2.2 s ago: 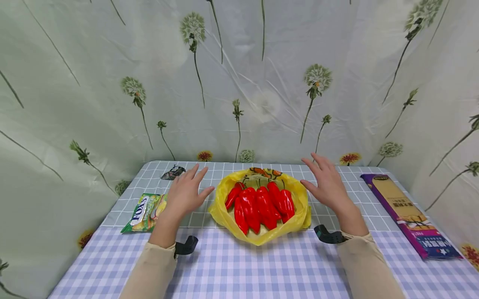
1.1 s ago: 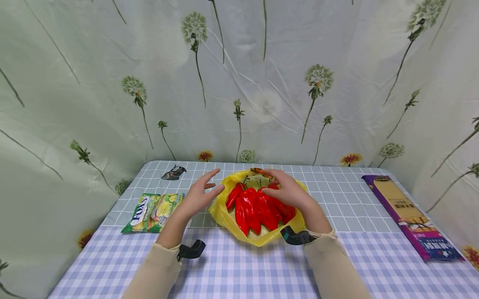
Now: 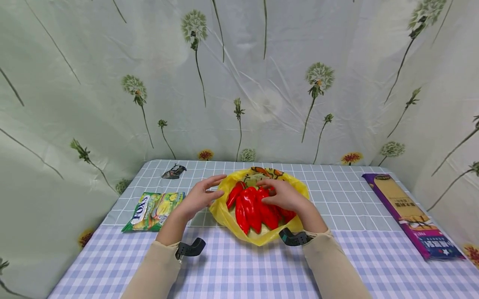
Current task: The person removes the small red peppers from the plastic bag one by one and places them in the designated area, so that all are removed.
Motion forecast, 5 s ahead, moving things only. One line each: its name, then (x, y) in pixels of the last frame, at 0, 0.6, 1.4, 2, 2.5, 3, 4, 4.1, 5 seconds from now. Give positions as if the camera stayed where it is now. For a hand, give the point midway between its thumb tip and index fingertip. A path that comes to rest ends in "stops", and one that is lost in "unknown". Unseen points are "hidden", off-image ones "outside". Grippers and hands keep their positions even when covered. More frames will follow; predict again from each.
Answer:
red pepper: (267, 209) (268, 207) (270, 205) (278, 189) (286, 180) (300, 171) (322, 182) (322, 183) (317, 188)
right hand: (256, 194) (258, 192) (257, 195) (268, 180) (278, 168) (295, 158) (316, 172) (318, 173) (316, 181)

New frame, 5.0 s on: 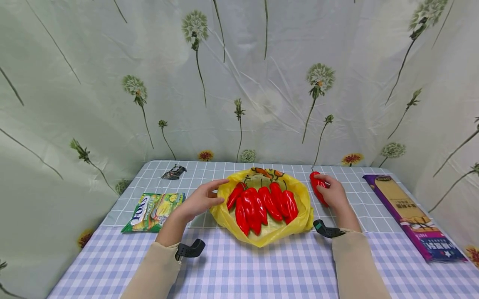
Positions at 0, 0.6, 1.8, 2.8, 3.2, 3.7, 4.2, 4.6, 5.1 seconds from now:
red pepper: (251, 213) (251, 213) (251, 213) (251, 213) (251, 213) (253, 212) (256, 210) (260, 205) (267, 192)
right hand: (316, 182) (318, 178) (287, 167) (249, 191) (244, 198) (243, 200) (244, 201) (248, 195) (258, 185)

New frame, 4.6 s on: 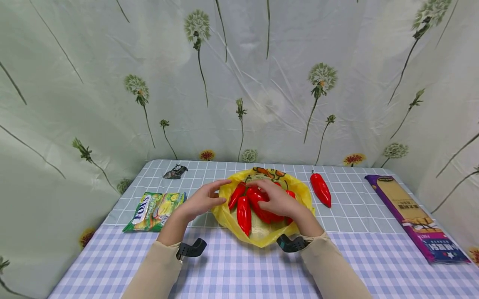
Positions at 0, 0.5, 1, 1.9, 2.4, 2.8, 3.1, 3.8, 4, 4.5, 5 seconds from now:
red pepper: (261, 205) (269, 192) (282, 174) (307, 166) (320, 165) (328, 171) (332, 178) (332, 187) (330, 187) stops
right hand: (250, 195) (260, 185) (275, 168) (303, 163) (318, 163) (326, 164) (332, 171) (333, 181) (332, 183) (329, 183) (329, 177)

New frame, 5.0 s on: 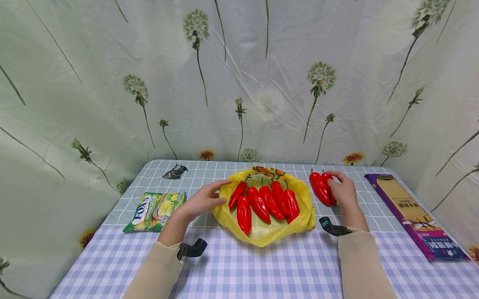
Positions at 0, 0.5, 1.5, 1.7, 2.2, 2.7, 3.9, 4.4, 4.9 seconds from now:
right hand: (329, 176) (322, 162) (283, 175) (280, 180) (276, 187) (271, 193) (269, 198) stops

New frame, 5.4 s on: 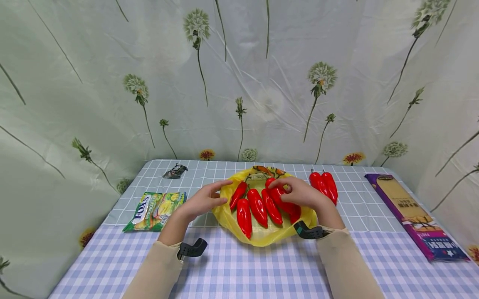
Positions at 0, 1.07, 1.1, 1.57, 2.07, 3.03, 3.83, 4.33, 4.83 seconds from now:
red pepper: (281, 197) (300, 183) (301, 183) (309, 179) (318, 176) (335, 178) (342, 186) stops
right hand: (273, 196) (291, 181) (292, 181) (300, 178) (310, 175) (330, 172) (343, 179) stops

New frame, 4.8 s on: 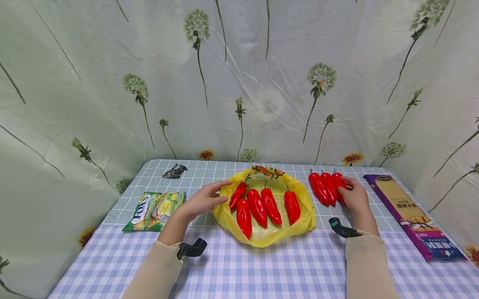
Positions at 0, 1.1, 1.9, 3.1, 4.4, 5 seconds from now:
right hand: (342, 183) (328, 167) (302, 166) (270, 192) (262, 203) (264, 199)

